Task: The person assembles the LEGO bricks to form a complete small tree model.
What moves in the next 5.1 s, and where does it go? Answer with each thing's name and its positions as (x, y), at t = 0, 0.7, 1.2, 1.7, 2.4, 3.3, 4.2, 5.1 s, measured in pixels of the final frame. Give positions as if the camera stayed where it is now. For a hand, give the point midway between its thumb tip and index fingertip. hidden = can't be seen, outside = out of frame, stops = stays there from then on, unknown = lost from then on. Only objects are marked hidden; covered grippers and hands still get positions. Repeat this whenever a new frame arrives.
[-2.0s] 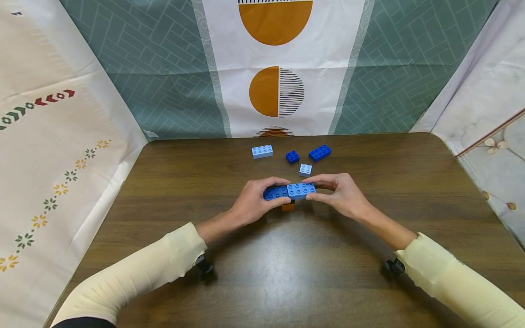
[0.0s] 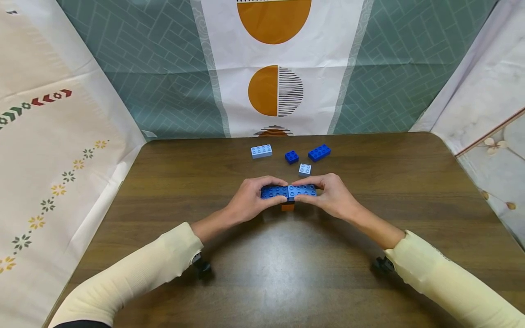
long pale-blue brick: (261, 151) (261, 151) (261, 151) (261, 151) (261, 151) (261, 151) (264, 155) (278, 183)
left hand: (284, 192) (284, 193) (280, 193) (280, 193) (264, 165) (253, 149) (254, 154) (267, 182)

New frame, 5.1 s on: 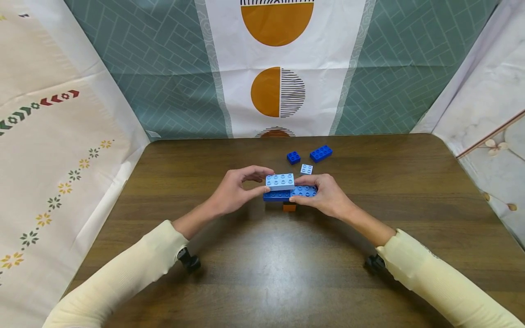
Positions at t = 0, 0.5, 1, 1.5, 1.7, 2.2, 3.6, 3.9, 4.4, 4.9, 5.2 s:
left hand: (269, 182) (272, 188) (272, 188) stops

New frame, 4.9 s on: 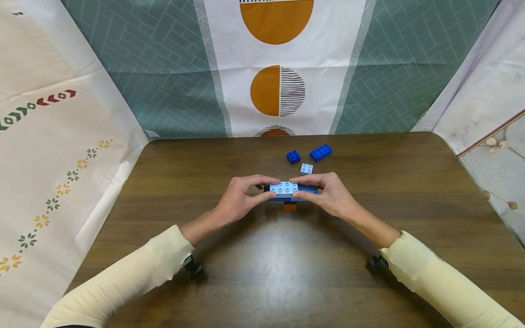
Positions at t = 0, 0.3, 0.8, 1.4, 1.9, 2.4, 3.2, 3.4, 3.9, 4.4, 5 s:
small pale-blue square brick: (307, 169) (307, 169) (307, 169) (307, 169) (307, 169) (307, 169) (306, 170) (306, 171) (308, 171) (306, 186) (305, 187)
left hand: (275, 189) (276, 189) (283, 189) stops
right hand: (290, 189) (290, 189) (293, 184) (314, 162) (317, 156) (308, 160) (305, 167) (305, 167) (308, 169) (305, 183) (304, 186)

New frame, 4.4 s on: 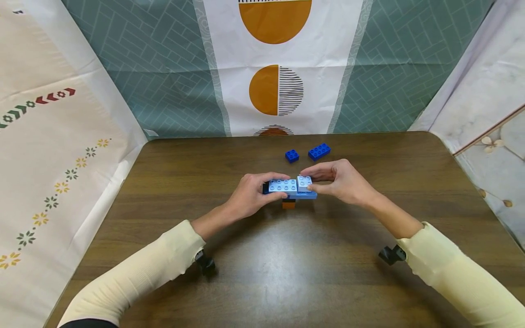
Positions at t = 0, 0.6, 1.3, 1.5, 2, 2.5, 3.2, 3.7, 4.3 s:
right hand: (304, 181) (303, 185) (301, 187) (301, 187) (295, 187) (293, 188) (294, 187) (294, 187) (317, 144)

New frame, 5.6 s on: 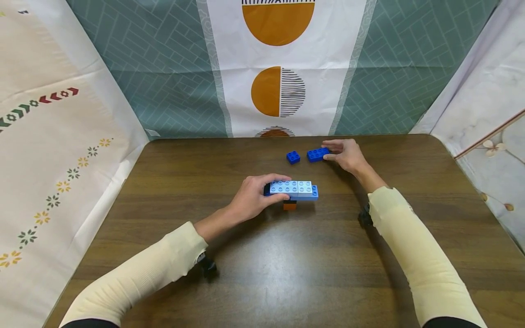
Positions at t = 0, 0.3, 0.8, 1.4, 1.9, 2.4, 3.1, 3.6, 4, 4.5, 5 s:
long dark-blue brick: (318, 154) (319, 155) (311, 157) (301, 168) (292, 182) stops
right hand: (322, 149) (322, 150) (315, 153) (307, 165) (298, 179) (297, 183) stops

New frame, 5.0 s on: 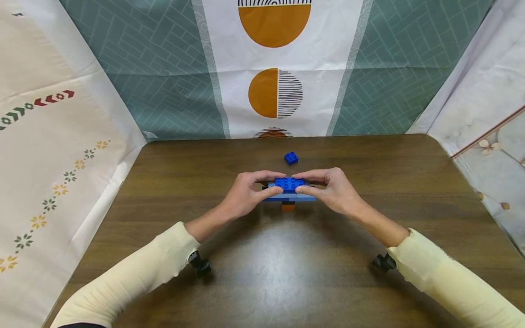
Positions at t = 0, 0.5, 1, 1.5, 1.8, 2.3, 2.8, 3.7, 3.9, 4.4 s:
small dark-blue square brick: (291, 158) (291, 158) (291, 158) (291, 158) (291, 158) (291, 158) (290, 158) (283, 160) (282, 165) (289, 179)
left hand: (282, 185) (281, 185) (278, 170) (276, 151) (283, 153) (288, 155) (287, 156) (277, 159) (277, 164) (284, 178)

